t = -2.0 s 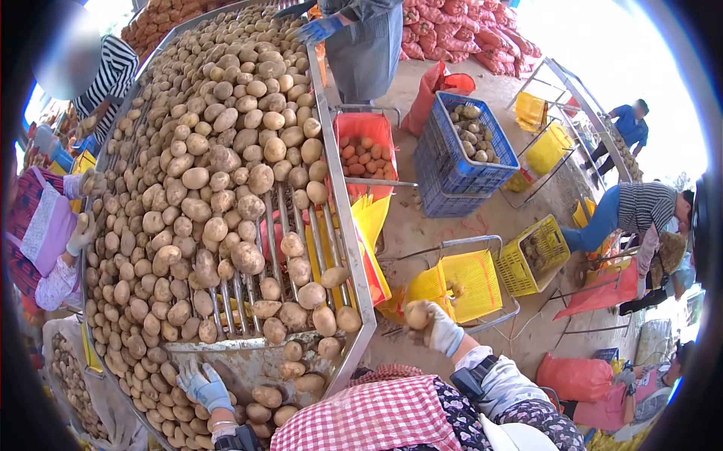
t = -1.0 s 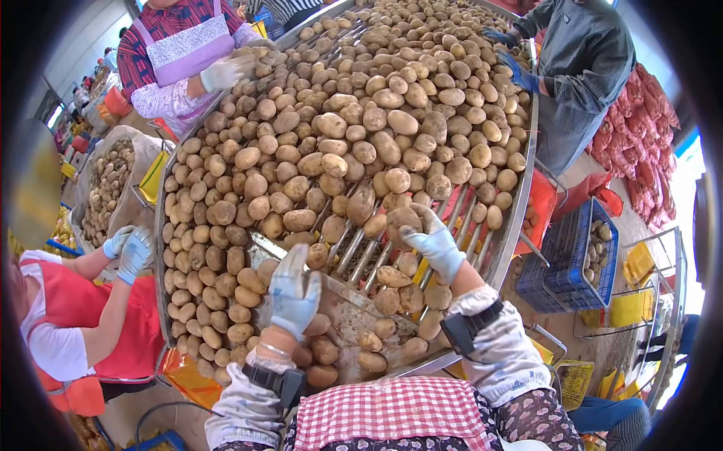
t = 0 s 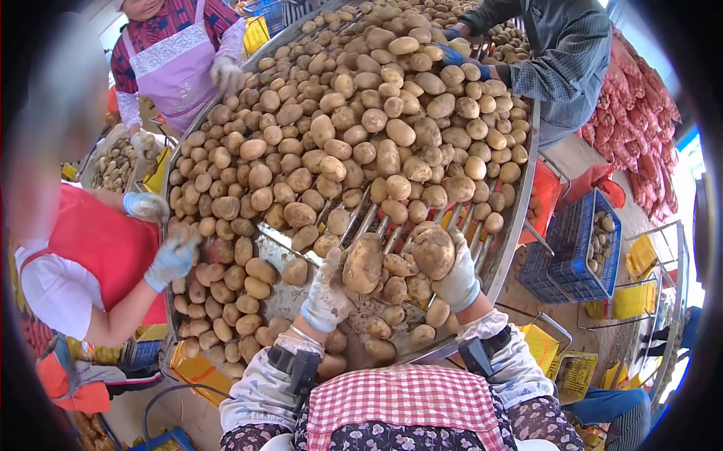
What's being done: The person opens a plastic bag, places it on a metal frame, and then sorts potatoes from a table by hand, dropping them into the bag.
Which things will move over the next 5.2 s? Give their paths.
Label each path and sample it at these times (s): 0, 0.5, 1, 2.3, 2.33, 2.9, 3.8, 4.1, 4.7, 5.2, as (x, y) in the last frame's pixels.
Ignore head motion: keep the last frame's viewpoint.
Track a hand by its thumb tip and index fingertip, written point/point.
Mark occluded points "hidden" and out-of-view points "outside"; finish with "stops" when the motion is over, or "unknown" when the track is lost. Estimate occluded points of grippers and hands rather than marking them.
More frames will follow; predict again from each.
large round potato: (433, 250) (397, 294) (344, 334) (317, 333) (317, 334) (341, 320) (337, 325) (336, 324) (353, 322) (354, 336)
large oblong potato: (363, 264) (347, 295) (306, 319) (291, 326) (291, 326) (287, 317) (291, 338) (316, 356) (347, 363) (358, 373)
left hand: (335, 250)/(366, 244) (315, 282)/(354, 282) (309, 336)/(305, 294) (280, 302)/(299, 295) (276, 300)/(298, 295) (270, 313)/(293, 293) (269, 320)/(301, 306) (312, 341)/(325, 310) (324, 333)/(363, 325) (316, 340)/(371, 325)
right hand: (452, 230)/(424, 227) (410, 275)/(388, 271) (352, 330)/(337, 301) (302, 341)/(307, 307) (300, 343)/(305, 310) (351, 300)/(331, 296) (353, 309)/(344, 300) (345, 307)/(343, 300) (363, 338)/(364, 294) (388, 306)/(384, 304)

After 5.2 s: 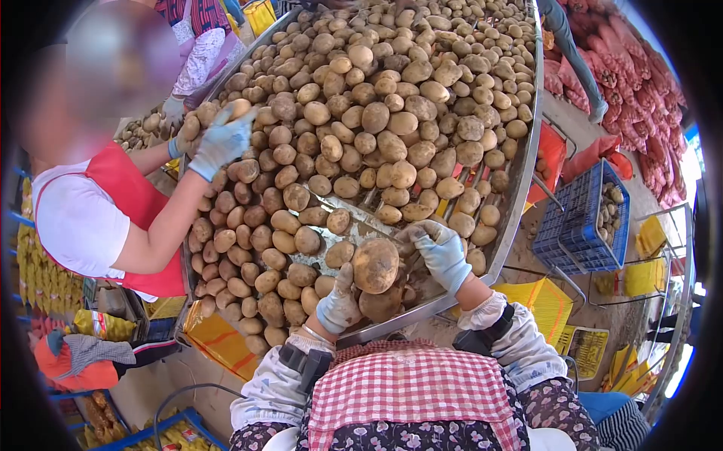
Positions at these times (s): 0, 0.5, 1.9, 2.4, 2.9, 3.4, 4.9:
large round potato: (376, 265) (395, 279) (430, 262) (445, 270) (460, 270) (571, 308) hidden
large oblong potato: (381, 303) (385, 308) (391, 272) (407, 286) (426, 286) (552, 312) hidden
left hand: (340, 262)/(392, 255) (369, 273)/(407, 277) (388, 248)/(383, 231) (362, 228)/(382, 241) (406, 242)/(416, 244) (367, 271)/(366, 246) (350, 255)/(341, 227)
right hand: (409, 236)/(404, 235) (394, 258)/(385, 251) (453, 236)/(406, 235) (455, 244)/(407, 247) (460, 261)/(428, 256) (580, 303)/(563, 299) (433, 218)/(439, 202)

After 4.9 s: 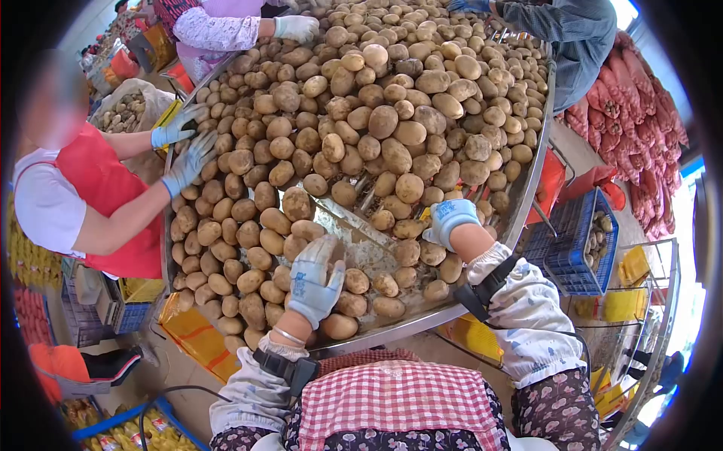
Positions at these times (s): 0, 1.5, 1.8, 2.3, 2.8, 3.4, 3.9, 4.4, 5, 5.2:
handful of small potatoes: hidden (524, 281) (555, 180) hidden hidden hidden hidden hidden hidden hidden
handful of small potatoes: hidden hidden hidden hidden (458, 268) (461, 285) (556, 207) hidden hidden hidden
left hand: (344, 265)/(337, 235) (341, 281)/(330, 249) (336, 274)/(322, 245) (304, 225)/(311, 206) (372, 273)/(361, 261) (345, 289)/(339, 253) (341, 280)/(331, 248) (340, 278)/(330, 248) (340, 279)/(331, 254) (339, 279)/(332, 255)
right hand: (431, 234)/(438, 217) (549, 252)/(514, 259) (578, 186)/(570, 186) (400, 291)/(383, 277) (471, 253)/(451, 249) (485, 255)/(445, 266) (576, 213)/(561, 215) (440, 300)/(450, 256) (437, 298)/(425, 262) (432, 304)/(426, 270)

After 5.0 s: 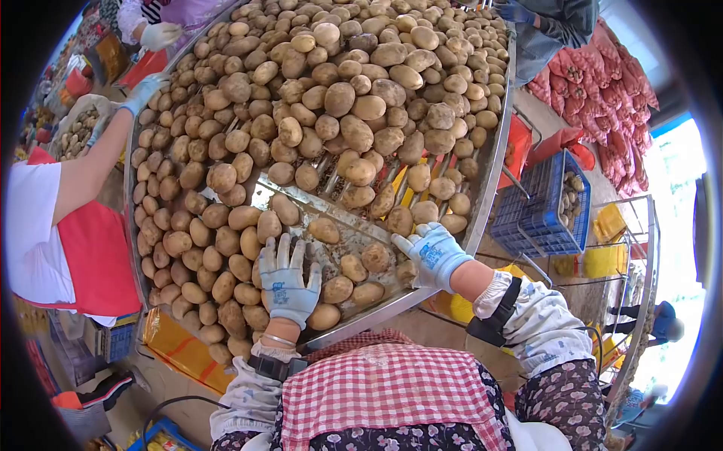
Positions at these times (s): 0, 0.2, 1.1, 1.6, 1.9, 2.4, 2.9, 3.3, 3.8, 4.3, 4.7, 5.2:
small brown potato: (408, 272) (407, 272) (507, 269) hidden hidden hidden hidden hidden hidden hidden hidden hidden
handful of brown potatoes: hidden hidden hidden hidden hidden hidden hidden hidden (330, 202) (344, 213) (355, 222) (368, 233)
left hand: (314, 267)/(301, 243) (313, 268)/(302, 244) (312, 268)/(304, 247) (311, 267)/(301, 241) (328, 249)/(310, 214) (266, 243)/(249, 212) (247, 167)/(225, 136) (265, 216)/(257, 184) (309, 189)/(308, 156) (299, 139)/(292, 113) (302, 130)/(302, 110) (314, 167)/(306, 146)
right hand: (417, 274)/(399, 238) (413, 281)/(402, 246) (528, 251)/(514, 254) (486, 236)/(486, 223) (393, 266)/(407, 225) (384, 253)/(408, 216) (381, 253)/(401, 214) (333, 214)/(347, 178) (339, 196)/(324, 187) (352, 207)/(353, 207) (366, 201)/(359, 206) (383, 193)/(355, 191)

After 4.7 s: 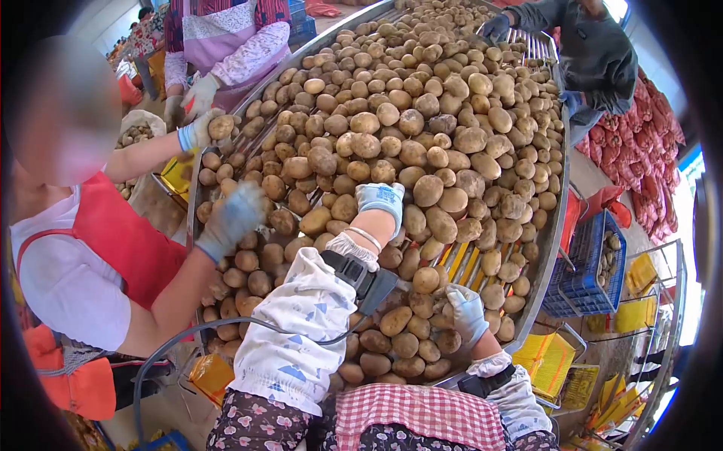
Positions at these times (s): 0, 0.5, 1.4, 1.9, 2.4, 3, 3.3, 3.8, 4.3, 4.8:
handful of brown potatoes: (446, 314) (455, 322) (452, 321) (453, 324) (452, 324) (451, 309) (455, 310) (466, 311) stops
left hand: (393, 212)/(391, 190) (415, 262)/(406, 238) (326, 209)/(314, 193) (328, 224)/(321, 205) (345, 245)/(344, 235) (366, 178)/(358, 162) (359, 183)/(356, 170) (341, 200)/(333, 190) (346, 192)/(343, 177) (429, 249)/(430, 237)
right hand: (447, 287)/(439, 289) (473, 290)/(444, 282) (474, 283)/(449, 289) (475, 287)/(448, 289) (472, 289)/(447, 290) (469, 289)/(444, 288) (475, 283)/(447, 284) (487, 291)/(459, 284) (479, 292)/(453, 289) (491, 288)/(459, 285)

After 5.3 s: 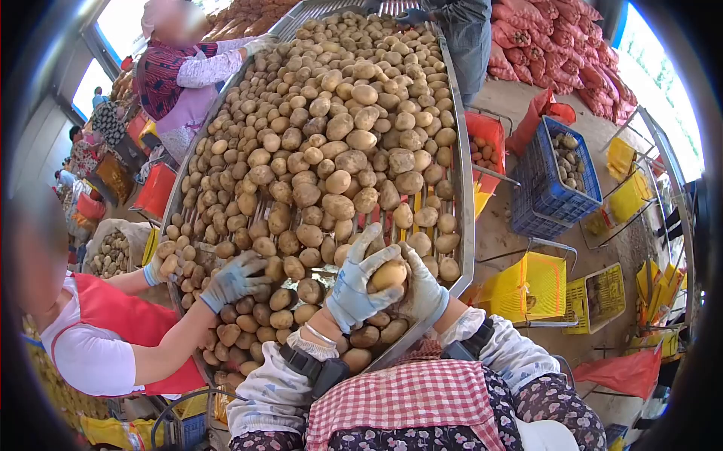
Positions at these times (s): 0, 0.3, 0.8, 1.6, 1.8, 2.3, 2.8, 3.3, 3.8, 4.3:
handful of brown potatoes: (401, 288) (460, 251) (494, 235) (508, 214) (557, 184) hidden hidden hidden hidden hidden
smooth oval potato: (387, 277) (452, 241) (484, 217) hidden hidden hidden hidden hidden hidden hidden
left hand: (401, 286)/(397, 249) (464, 254)/(451, 202) (503, 224)/(492, 200) (505, 208)/(500, 174) (459, 193)/(443, 161) (368, 307)/(345, 281) (299, 326)/(265, 307) (296, 369)/(268, 356) stops
right hand: (408, 241)/(375, 249) (467, 218)/(440, 223) (503, 207)/(481, 209) (517, 195)/(502, 200) (572, 175)/(556, 178) (450, 253)/(445, 230) (344, 285)/(326, 250) (349, 271)/(340, 249) (354, 242)/(333, 232) (346, 295)/(338, 277)

